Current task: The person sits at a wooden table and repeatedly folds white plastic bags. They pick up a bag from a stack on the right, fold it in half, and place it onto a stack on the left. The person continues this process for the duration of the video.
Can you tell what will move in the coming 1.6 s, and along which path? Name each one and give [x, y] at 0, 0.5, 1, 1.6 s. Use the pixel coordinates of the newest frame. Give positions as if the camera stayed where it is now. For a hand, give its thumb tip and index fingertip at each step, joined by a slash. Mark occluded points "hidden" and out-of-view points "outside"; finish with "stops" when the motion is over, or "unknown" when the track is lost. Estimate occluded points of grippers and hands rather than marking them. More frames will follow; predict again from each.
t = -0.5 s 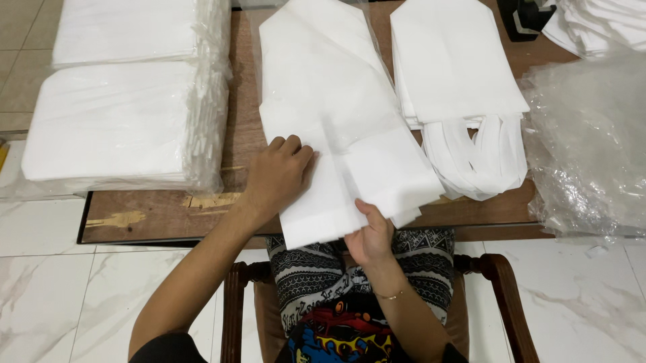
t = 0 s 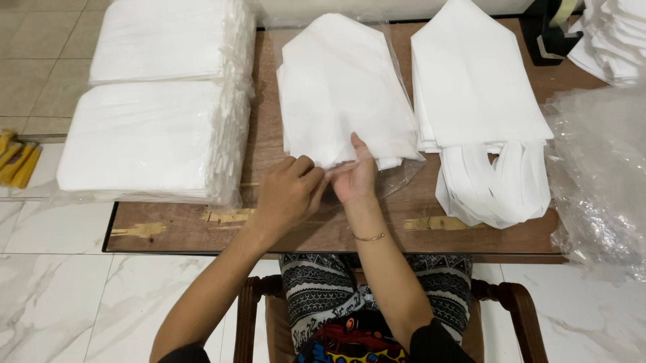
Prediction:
left hand: [324, 178]/[320, 180] [330, 177]/[331, 167] [354, 185]/[354, 180] [355, 186]/[358, 183]
right hand: [351, 131]/[343, 133] [361, 128]/[348, 137] [360, 146]/[352, 155] [332, 156]/[329, 155]

